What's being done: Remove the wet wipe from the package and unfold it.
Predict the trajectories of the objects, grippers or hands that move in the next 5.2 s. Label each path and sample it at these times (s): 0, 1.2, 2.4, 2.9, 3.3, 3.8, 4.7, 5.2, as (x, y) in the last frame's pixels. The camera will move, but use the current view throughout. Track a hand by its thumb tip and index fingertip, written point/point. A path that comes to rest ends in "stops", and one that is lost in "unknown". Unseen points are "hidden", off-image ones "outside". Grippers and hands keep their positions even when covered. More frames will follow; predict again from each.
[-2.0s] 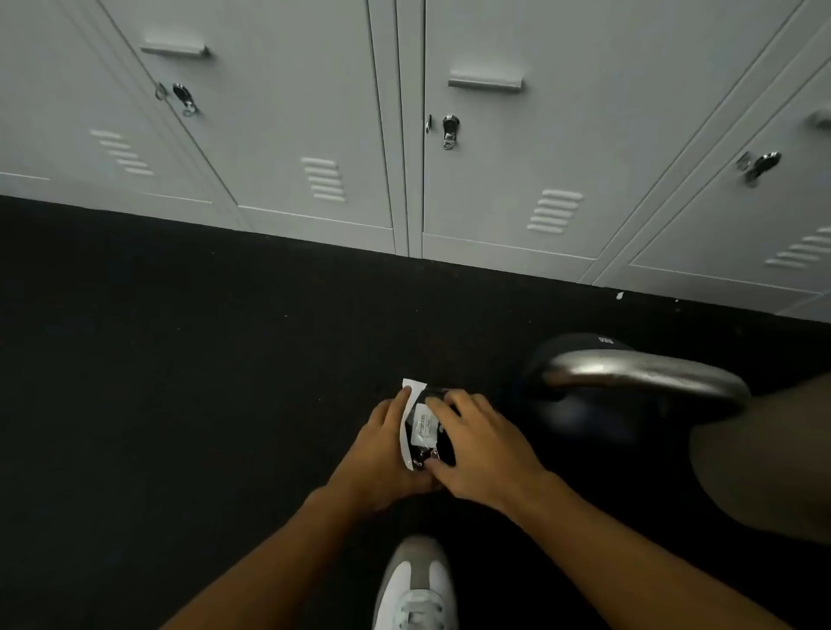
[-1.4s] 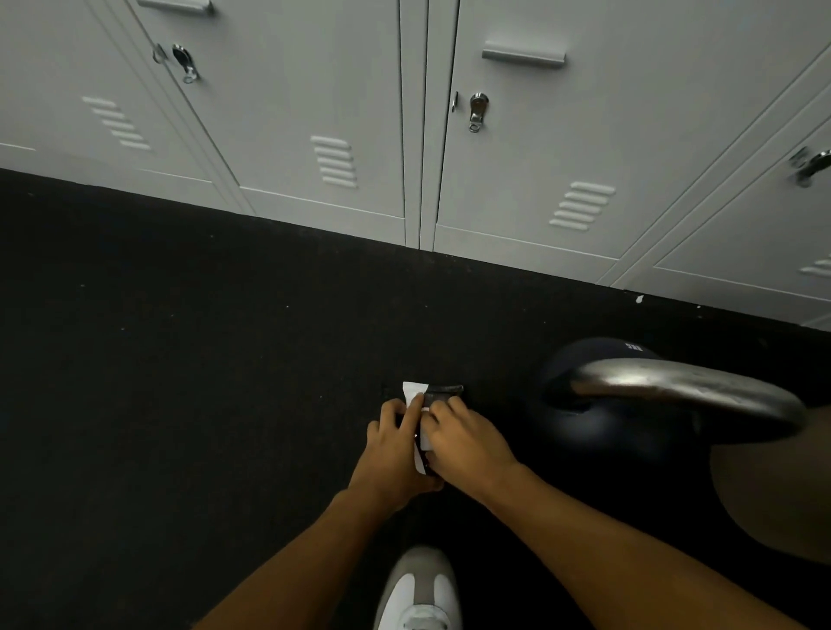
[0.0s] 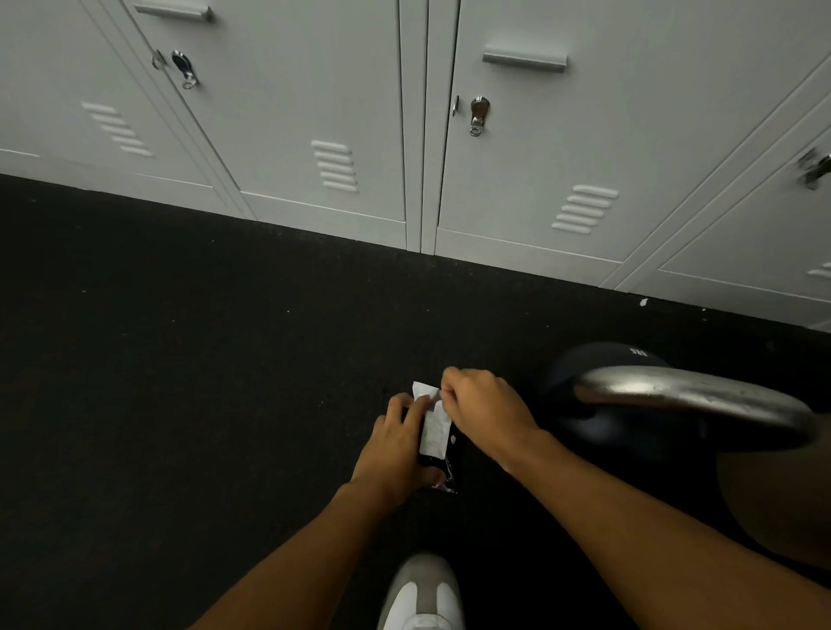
right hand: (443, 390)/(444, 382) (439, 420)/(438, 399) unknown

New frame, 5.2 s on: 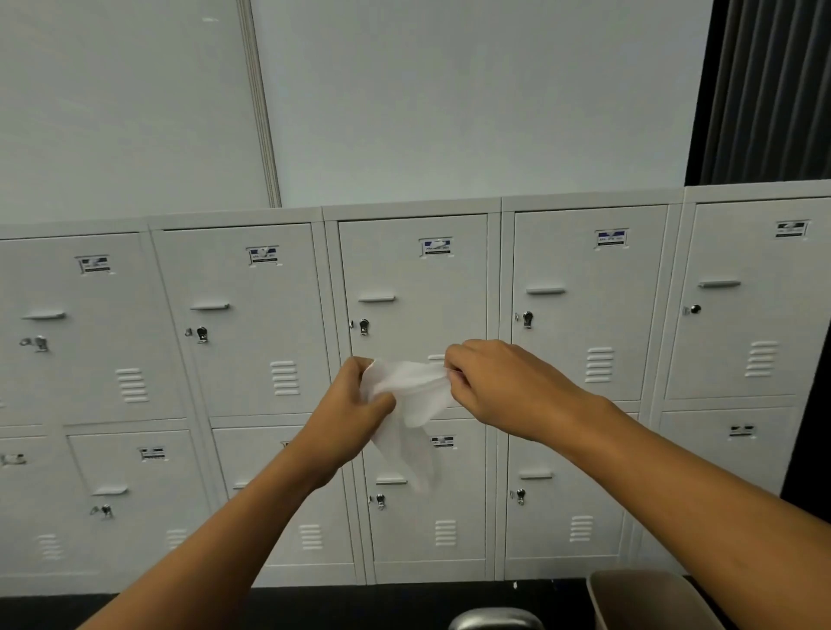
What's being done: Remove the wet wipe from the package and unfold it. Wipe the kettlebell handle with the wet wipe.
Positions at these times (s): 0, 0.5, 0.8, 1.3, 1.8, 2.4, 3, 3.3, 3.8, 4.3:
white wet wipe: (406, 409) (403, 425) (422, 425) (438, 473) (411, 511) (429, 506) (437, 516) (427, 510) (370, 497) (393, 561)
left hand: (387, 396)/(385, 375) (361, 427)/(371, 431) (385, 411)/(399, 409) (436, 454)/(437, 435) (426, 478)/(422, 468) (409, 479)/(402, 475) (394, 462)/(416, 480) (435, 513)/(454, 509) (350, 489)/(372, 475) (393, 573)/(382, 559)
right hand: (454, 370)/(465, 382) (482, 377)/(480, 379) (507, 397)/(501, 393) (424, 456)/(420, 434) (424, 485)/(424, 466) (439, 466)/(450, 460) (446, 455)/(445, 460) (423, 449)/(420, 453) (478, 538)/(486, 542) outside

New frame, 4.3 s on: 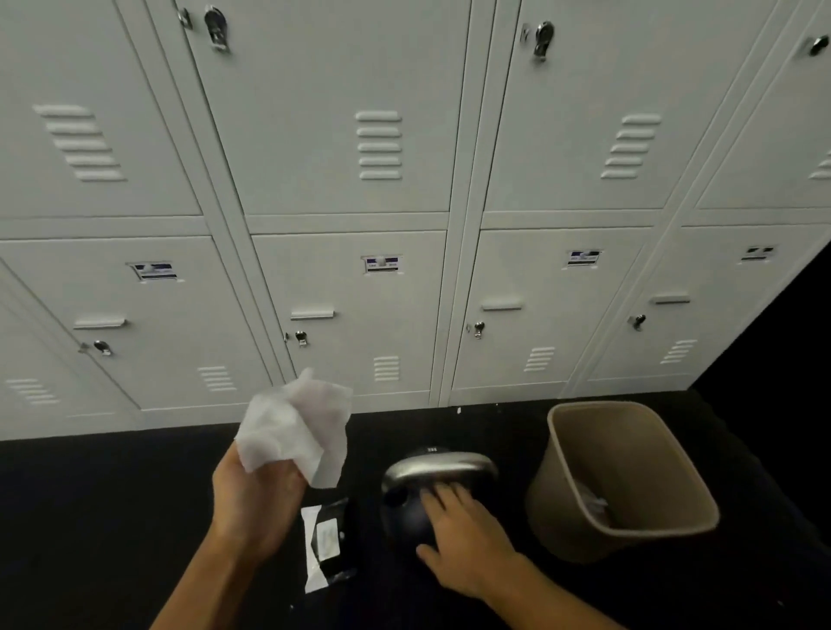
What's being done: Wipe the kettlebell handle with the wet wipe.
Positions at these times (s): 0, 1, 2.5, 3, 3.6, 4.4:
white wet wipe: (299, 426) (396, 475) (408, 475) (413, 475) (416, 473) (428, 473)
left hand: (300, 440)/(279, 426) (406, 495)/(395, 459) (414, 489)/(420, 466) (415, 492)/(415, 478) (422, 483)/(413, 470) (435, 487)/(427, 479)
right hand: (417, 542)/(424, 481) (405, 528)/(407, 466) (407, 530)/(410, 453) (404, 537)/(405, 468) (400, 539)/(407, 464) (406, 534)/(415, 448)

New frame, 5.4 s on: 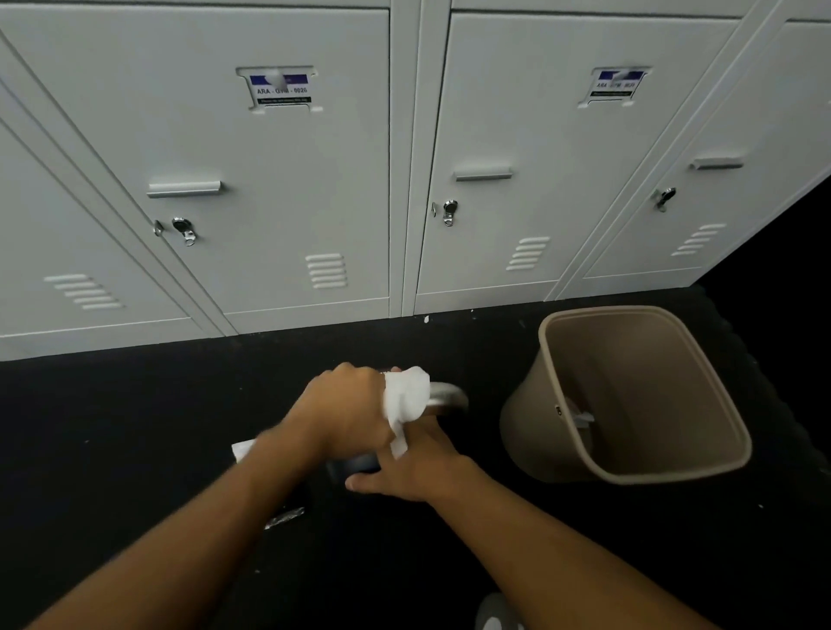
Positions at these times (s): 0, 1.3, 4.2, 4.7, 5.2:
white wet wipe: (405, 400) (421, 408) hidden hidden (479, 422)
left hand: (395, 429)/(383, 411) (400, 443)/(401, 421) unknown

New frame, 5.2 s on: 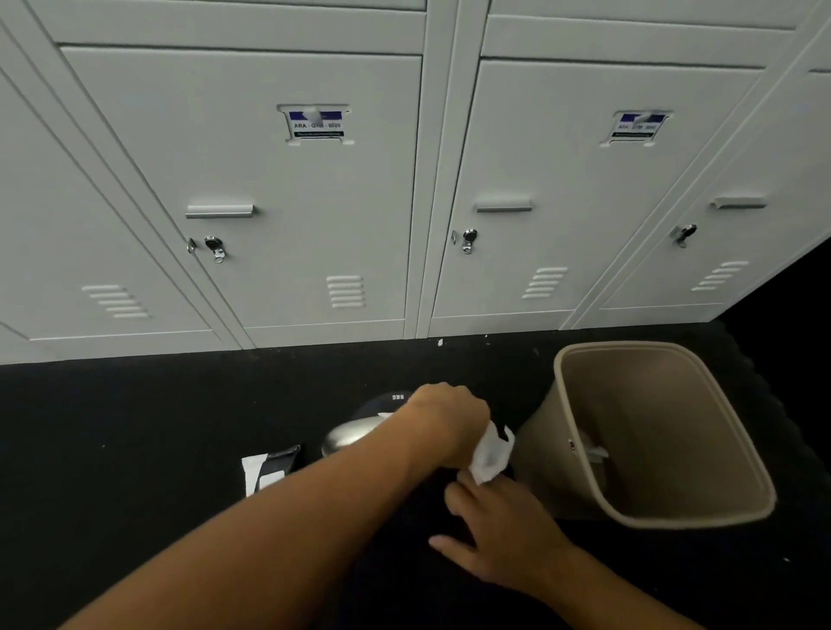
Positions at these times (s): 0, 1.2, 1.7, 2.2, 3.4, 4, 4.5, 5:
white wet wipe: (491, 452) hidden (462, 457) (430, 450) (421, 441) (381, 456) (373, 447) (365, 466)

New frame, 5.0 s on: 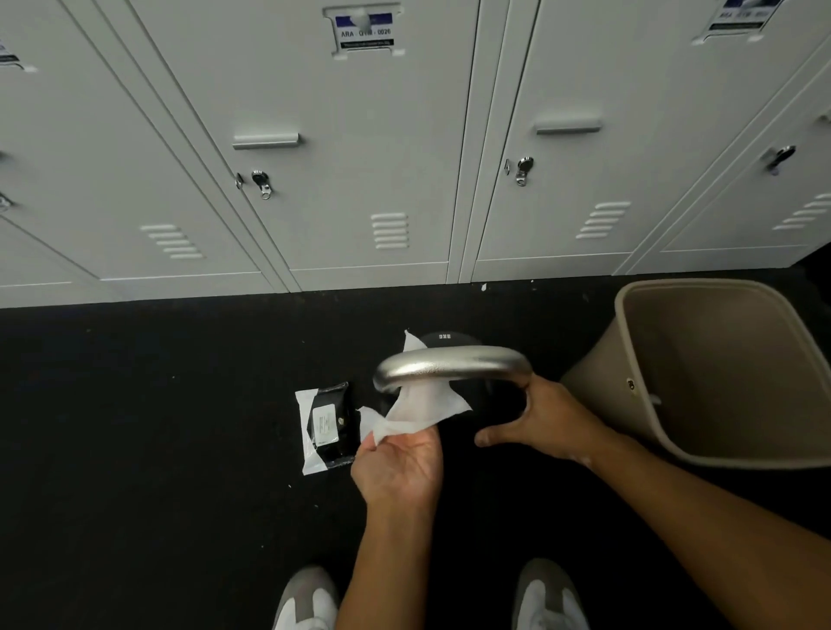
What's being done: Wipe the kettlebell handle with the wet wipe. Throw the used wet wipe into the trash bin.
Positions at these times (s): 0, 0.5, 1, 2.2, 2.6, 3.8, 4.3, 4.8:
white wet wipe: (415, 397) (433, 390) (472, 381) (473, 407) (458, 340) hidden hidden hidden
left hand: (386, 408)/(415, 377) (407, 412)/(436, 375) (452, 391)/(475, 351) (479, 395)/(496, 419) (459, 329)/(475, 314) unknown
right hand: (475, 440)/(486, 370) (474, 445)/(486, 367) (479, 435)/(492, 362) (484, 444)/(494, 372) (532, 320)/(496, 271) unknown

